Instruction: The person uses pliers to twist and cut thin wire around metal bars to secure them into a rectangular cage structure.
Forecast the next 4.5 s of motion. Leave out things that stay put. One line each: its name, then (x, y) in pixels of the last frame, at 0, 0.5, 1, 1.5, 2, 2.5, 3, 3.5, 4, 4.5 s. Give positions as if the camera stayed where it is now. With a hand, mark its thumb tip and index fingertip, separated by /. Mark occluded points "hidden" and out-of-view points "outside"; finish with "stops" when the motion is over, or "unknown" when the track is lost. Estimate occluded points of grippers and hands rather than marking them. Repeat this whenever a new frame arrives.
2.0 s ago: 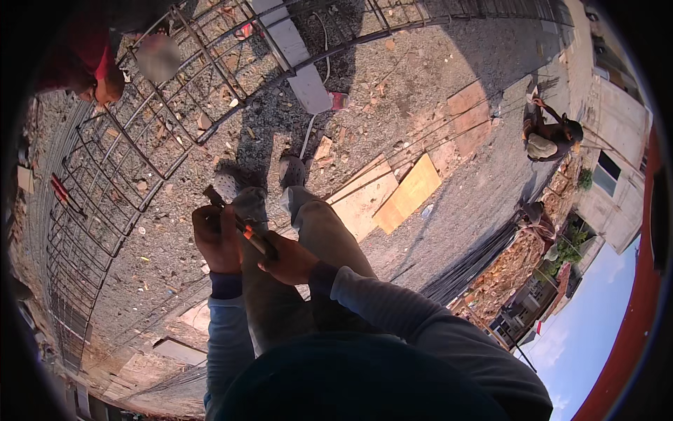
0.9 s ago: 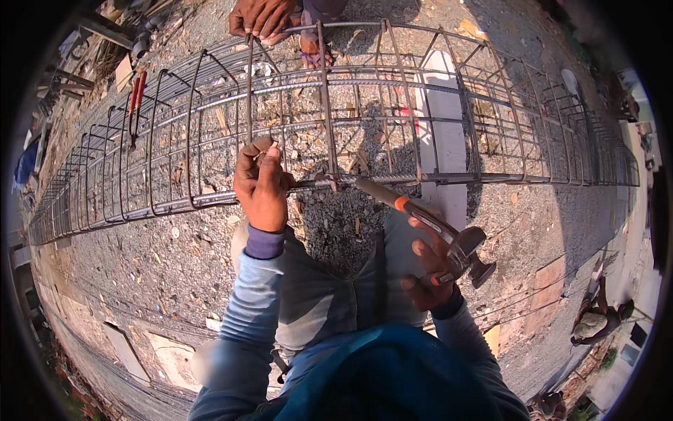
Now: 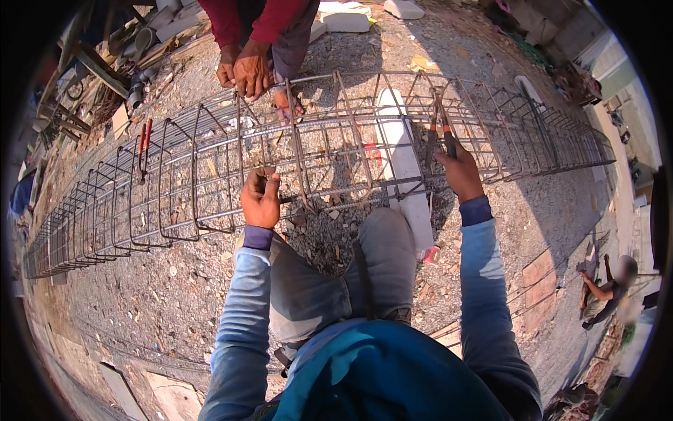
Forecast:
black pliers with orange bands: (441, 124) (489, 128) (438, 114) (421, 142) (412, 145) (408, 151) (412, 141) (396, 126) (315, 120) (433, 152)
thin tie wire: (267, 174) (262, 179) (266, 175) (271, 180) (309, 235) (334, 249) (294, 192) (300, 187) hidden hidden
left hand: (275, 175)/(273, 174) (270, 177)/(270, 179) (276, 176)/(274, 178) (282, 182)/(279, 184) (318, 232)/(316, 234) (325, 233)/(326, 234) (299, 189)/(291, 190) (306, 188)/(303, 189) (310, 184)/(307, 185) (305, 191)/(300, 192)
right hand: (438, 146)/(441, 134) (471, 171)/(494, 143) (434, 139)/(447, 119) (420, 164)/(427, 159) (422, 159)/(439, 142) (336, 257)/(326, 251) (408, 164)/(427, 149) (409, 152)/(416, 129) (347, 126)/(339, 109) (438, 164)/(453, 159)

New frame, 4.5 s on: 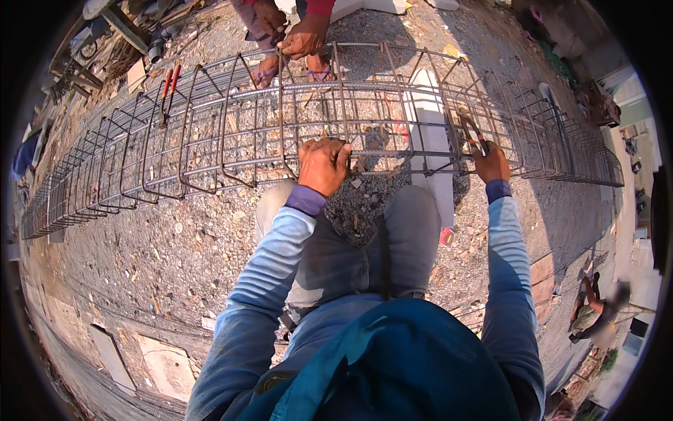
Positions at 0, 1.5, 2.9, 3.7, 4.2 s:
black pliers with orange bands: (473, 135) (444, 121) stops
thin tie wire: hidden (371, 180) (358, 159) (352, 157) (350, 155)
left hand: (350, 148)/(343, 149) (366, 172)/(378, 167) (357, 168)/(361, 171) (354, 175)/(350, 175) (344, 164)/(345, 167)
right hand: (473, 148)/(487, 147) (379, 203)/(376, 191) (380, 134)/(378, 131) (357, 142)/(356, 139) (361, 154)/(360, 151)

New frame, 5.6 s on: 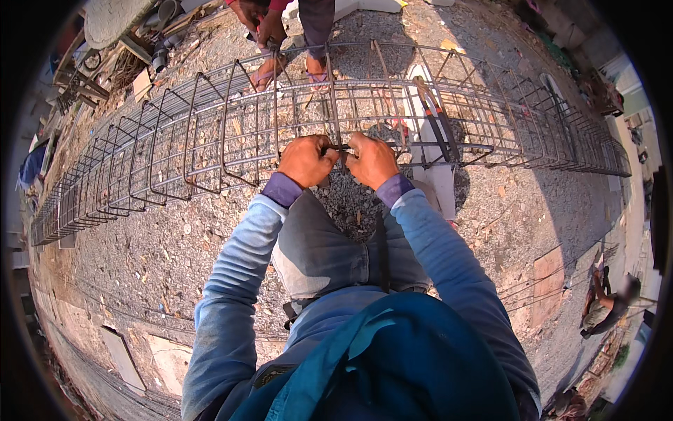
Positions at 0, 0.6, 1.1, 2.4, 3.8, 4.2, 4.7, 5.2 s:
black pliers with orange bands: (433, 112) (433, 112) (433, 112) (433, 112) (433, 112) (434, 109) (443, 107) (533, 139)
thin tie wire: (340, 147) (342, 152) (342, 147) (344, 145) (348, 170) (348, 153) stops
left hand: (329, 152)/(327, 150) (342, 165)/(339, 164) (334, 150)/(331, 148) (355, 137)/(334, 152) (351, 137)/(335, 154) stops
right hand: (353, 155)/(355, 146) (353, 146)/(353, 144) (348, 155)/(354, 145) (338, 159)/(350, 152) (347, 174)/(348, 191) (432, 123)/(446, 110) (438, 125)/(452, 119) (520, 157)/(535, 145)

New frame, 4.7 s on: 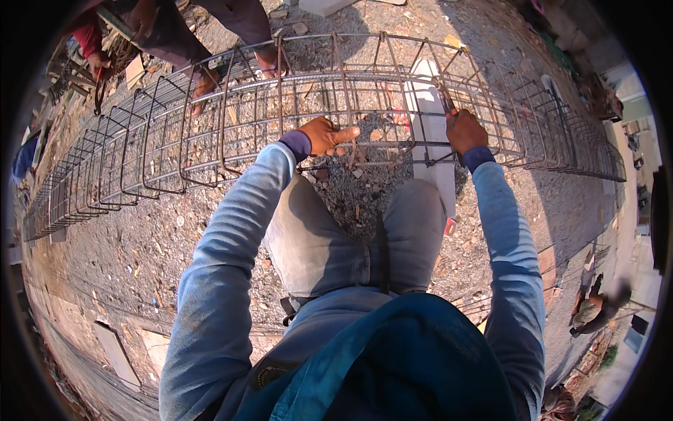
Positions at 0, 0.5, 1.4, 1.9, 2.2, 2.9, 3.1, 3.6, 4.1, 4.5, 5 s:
black pliers with orange bands: (450, 105) (546, 151) (406, 193) (406, 177) (406, 179) (401, 162) (398, 149) (392, 169) (391, 163) (380, 187) (374, 194)
right hand: (444, 124)/(458, 118) (533, 168)/(545, 156) (409, 211)/(403, 197) (410, 196)/(408, 186) (410, 194)/(407, 181) (427, 192)/(423, 157) (431, 163)/(422, 137) (415, 200)/(432, 190) (415, 201)/(428, 181) (385, 233)/(395, 230) (377, 236)/(380, 238)

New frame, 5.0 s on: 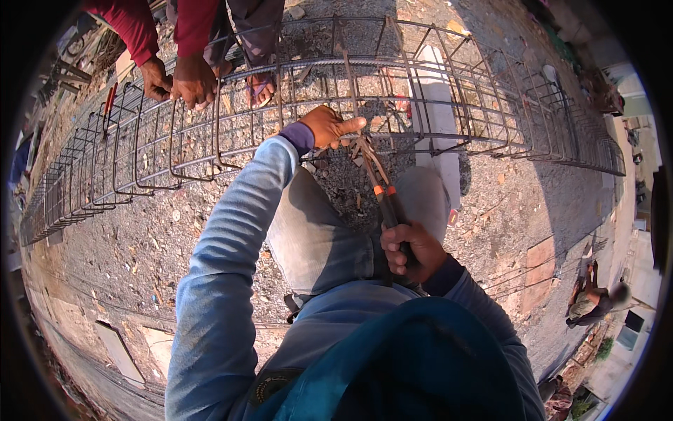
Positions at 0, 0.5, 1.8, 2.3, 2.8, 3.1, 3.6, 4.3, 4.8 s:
black pliers with orange bands: (384, 191) (382, 192) (370, 191) (372, 194) (373, 197) (368, 187) (397, 208) (421, 173) (391, 104)
thin tie wire: (362, 138) (361, 141) (353, 143) (385, 165) (376, 187) (367, 180) (375, 185) (303, 176) (358, 213)
left hand: (366, 125)/(345, 141) (365, 131)/(339, 141) (382, 226)/(376, 194) (307, 169)/(349, 173) (376, 159)/(389, 170) (378, 162)/(376, 181) (373, 174)/(408, 191) (323, 179)/(328, 178) (347, 207)/(352, 204)
right hand: (387, 235)/(389, 237) (386, 233)/(388, 238) (375, 233)/(385, 212) (374, 230)/(371, 231) (376, 225)/(373, 232) (357, 232)/(365, 236) (419, 238)/(415, 264) (426, 214)/(416, 201) (407, 124)/(413, 98)

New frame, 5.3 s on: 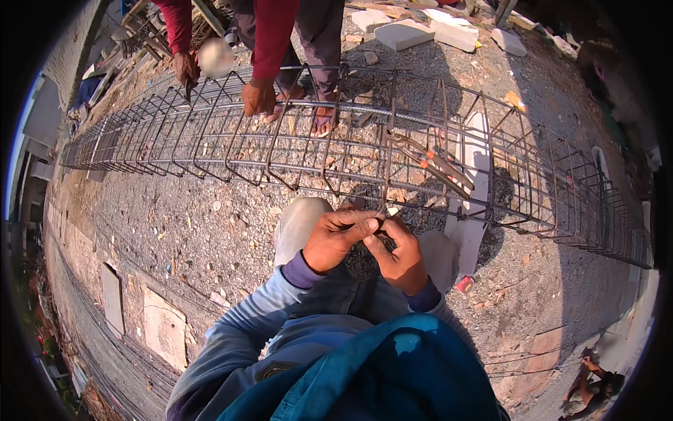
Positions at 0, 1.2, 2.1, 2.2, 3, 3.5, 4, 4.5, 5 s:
thin tie wire: (383, 218) hidden (350, 177) (344, 194) (341, 173) (333, 178) (327, 180) (328, 175) (328, 170)
left hand: (372, 225)/(380, 220) (331, 172)/(324, 172) (326, 171)/(322, 147) (326, 181)/(322, 151) (344, 197)/(340, 184) (330, 192)/(328, 197) (325, 194)/(323, 200) (319, 193)/(318, 190) (316, 171)/(316, 166)
right hand: (371, 236)/(372, 225) (390, 255)/(380, 255) (378, 183)/(387, 182) (364, 204)/(377, 206) (347, 157)/(360, 167) (340, 168)/(347, 168) (330, 168)/(343, 167) (332, 164)/(345, 158) (336, 163)/(346, 159)

